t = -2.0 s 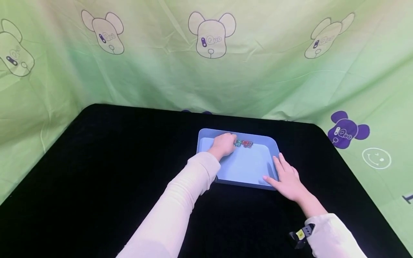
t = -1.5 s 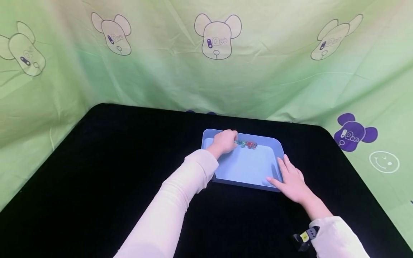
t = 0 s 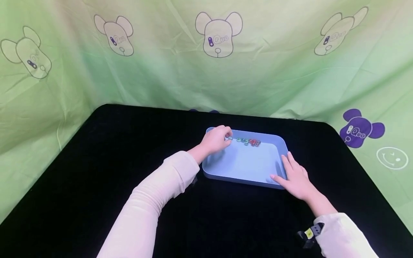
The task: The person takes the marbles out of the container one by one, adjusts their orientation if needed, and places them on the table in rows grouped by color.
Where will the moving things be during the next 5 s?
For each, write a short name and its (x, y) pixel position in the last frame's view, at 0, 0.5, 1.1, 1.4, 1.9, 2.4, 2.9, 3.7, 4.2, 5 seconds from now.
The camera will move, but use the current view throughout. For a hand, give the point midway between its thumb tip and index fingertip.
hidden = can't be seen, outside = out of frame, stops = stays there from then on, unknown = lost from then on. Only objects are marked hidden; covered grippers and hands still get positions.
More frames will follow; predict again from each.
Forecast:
green glass marble: (230, 138) (226, 137) (220, 135) (218, 134) (213, 132) (209, 131) (203, 131) (197, 132) (195, 134) (194, 135)
left hand: (242, 138) (238, 138) (231, 136) (230, 135) (225, 133) (220, 132) (215, 132) (208, 133) (207, 135) (205, 136)

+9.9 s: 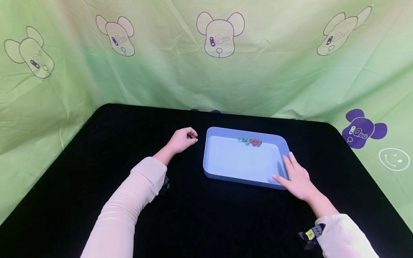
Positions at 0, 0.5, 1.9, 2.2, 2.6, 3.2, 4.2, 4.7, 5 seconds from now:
left hand: (207, 138) (216, 136) (234, 139) (238, 140) (240, 141) (247, 143) (254, 144) (258, 145) (260, 145)

